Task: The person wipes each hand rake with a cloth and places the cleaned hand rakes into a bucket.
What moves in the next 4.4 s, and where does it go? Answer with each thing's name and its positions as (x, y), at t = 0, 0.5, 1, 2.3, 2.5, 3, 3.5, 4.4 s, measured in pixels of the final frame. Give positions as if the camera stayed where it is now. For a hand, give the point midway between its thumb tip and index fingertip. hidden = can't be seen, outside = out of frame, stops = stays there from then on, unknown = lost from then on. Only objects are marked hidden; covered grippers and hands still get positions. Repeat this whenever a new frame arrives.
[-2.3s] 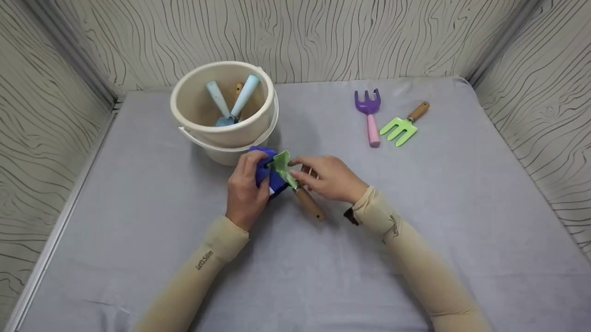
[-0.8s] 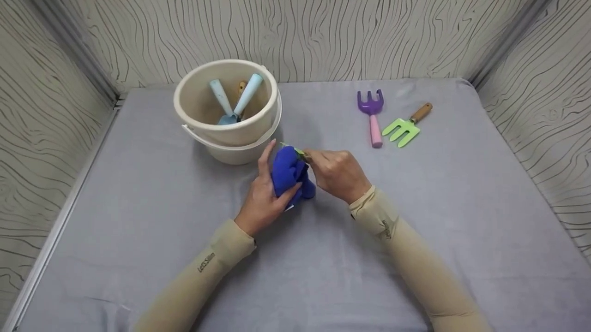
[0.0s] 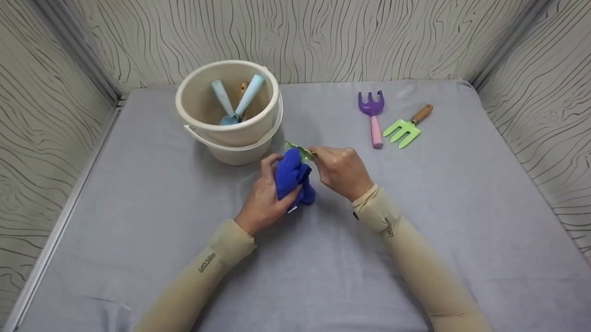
blue cloth: (293, 177) (296, 181) (277, 167) (276, 193) stops
green short-tined rake with wooden handle: (298, 157) (309, 159) (328, 144) (319, 101) (292, 85) (258, 107) stops
left hand: (298, 181) (302, 187) (286, 171) (293, 208) stops
right hand: (318, 162) (336, 149) (363, 135) (361, 102) (336, 82) (276, 109) (301, 104) (377, 136)

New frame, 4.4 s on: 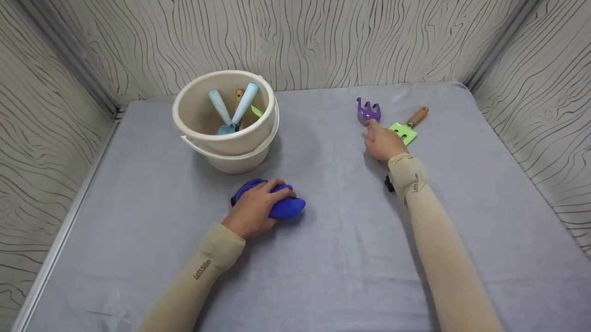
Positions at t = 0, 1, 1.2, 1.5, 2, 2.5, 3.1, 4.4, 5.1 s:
blue cloth: (275, 201) (267, 175) (268, 176) (268, 174) (264, 170) (264, 172) (277, 189) (260, 169) (289, 169)
purple rake with pink handle: (370, 125) (295, 171) (294, 170) (295, 173) (303, 175) (317, 176) (315, 197) (331, 175) (323, 183)
left hand: (296, 212) (294, 188) (297, 192) (286, 183) (271, 176) (264, 172) (306, 196) (267, 166) (315, 171)
right hand: (373, 140) (313, 192) (313, 196) (314, 197) (324, 197) (339, 193) (330, 210) (350, 191) (343, 195)

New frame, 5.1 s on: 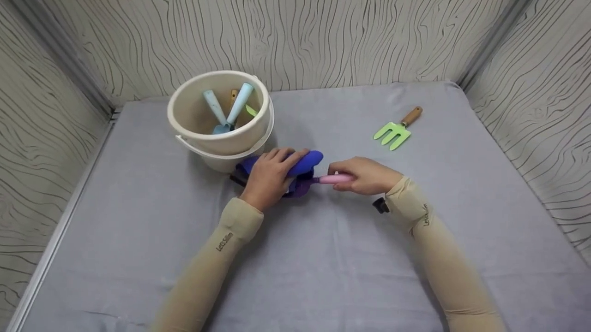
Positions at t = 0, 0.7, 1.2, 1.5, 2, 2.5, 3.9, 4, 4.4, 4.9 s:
blue cloth: (284, 168) (270, 166) (269, 172) (280, 167) (283, 170) (272, 169) (267, 166) (274, 162) (288, 165) (287, 173)
purple rake with pink handle: (316, 180) (332, 163) (334, 157) (329, 141) (302, 167) (302, 173) (311, 158) (311, 155) (309, 154) (305, 171)
left hand: (310, 170) (277, 161) (276, 171) (283, 166) (288, 171) (274, 170) (283, 173) (288, 173) (294, 167) (293, 170)
right hand: (338, 193) (352, 181) (354, 176) (345, 169) (318, 193) (324, 196) (326, 184) (325, 180) (321, 174) (312, 189)

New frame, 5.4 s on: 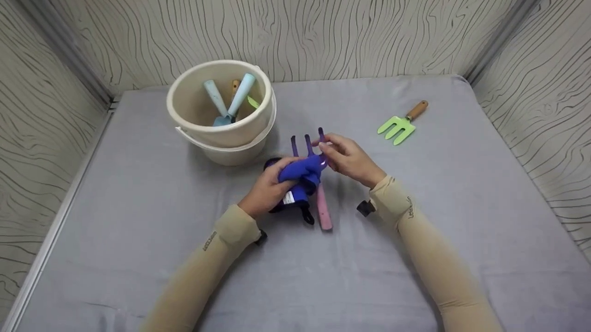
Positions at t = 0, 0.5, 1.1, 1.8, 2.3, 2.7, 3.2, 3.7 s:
blue cloth: (297, 178) (293, 162) (298, 177) (289, 176) (282, 175) (281, 174) (281, 174) hidden
purple rake with pink handle: (319, 183) (322, 152) (320, 151) (360, 120) (355, 117) (306, 70) (252, 103) (230, 108)
left hand: (309, 176) (303, 170) (321, 195) (308, 195) (298, 197) stops
right hand: (325, 155) (344, 143) (347, 140) (393, 117) (387, 114) (342, 70) (275, 92) unknown

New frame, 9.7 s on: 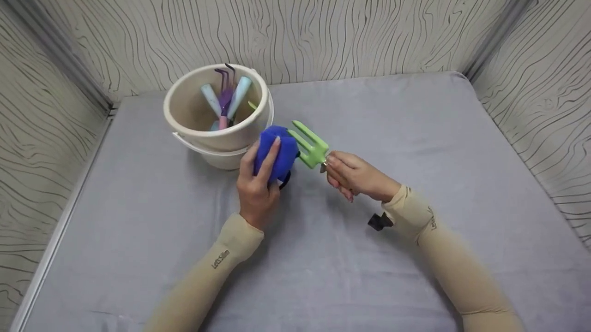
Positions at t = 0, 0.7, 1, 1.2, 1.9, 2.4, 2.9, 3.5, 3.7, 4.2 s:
blue cloth: (276, 155) (278, 158) (274, 156) (289, 164) (306, 189) (310, 188) (315, 185) (306, 179) (301, 183) hidden
green three-pronged fork with wooden handle: (322, 160) (316, 173) (322, 165) (324, 154) (326, 183) (325, 166) (329, 155) (358, 129) (353, 119) hidden
left hand: (279, 164) (297, 167) (278, 159) (291, 160) (316, 183) (331, 208) (320, 202) (305, 197) (304, 204) unknown
right hand: (333, 175) (327, 186) (332, 178) (333, 171) (336, 158) (345, 152) (354, 143) (388, 124) (381, 118) unknown

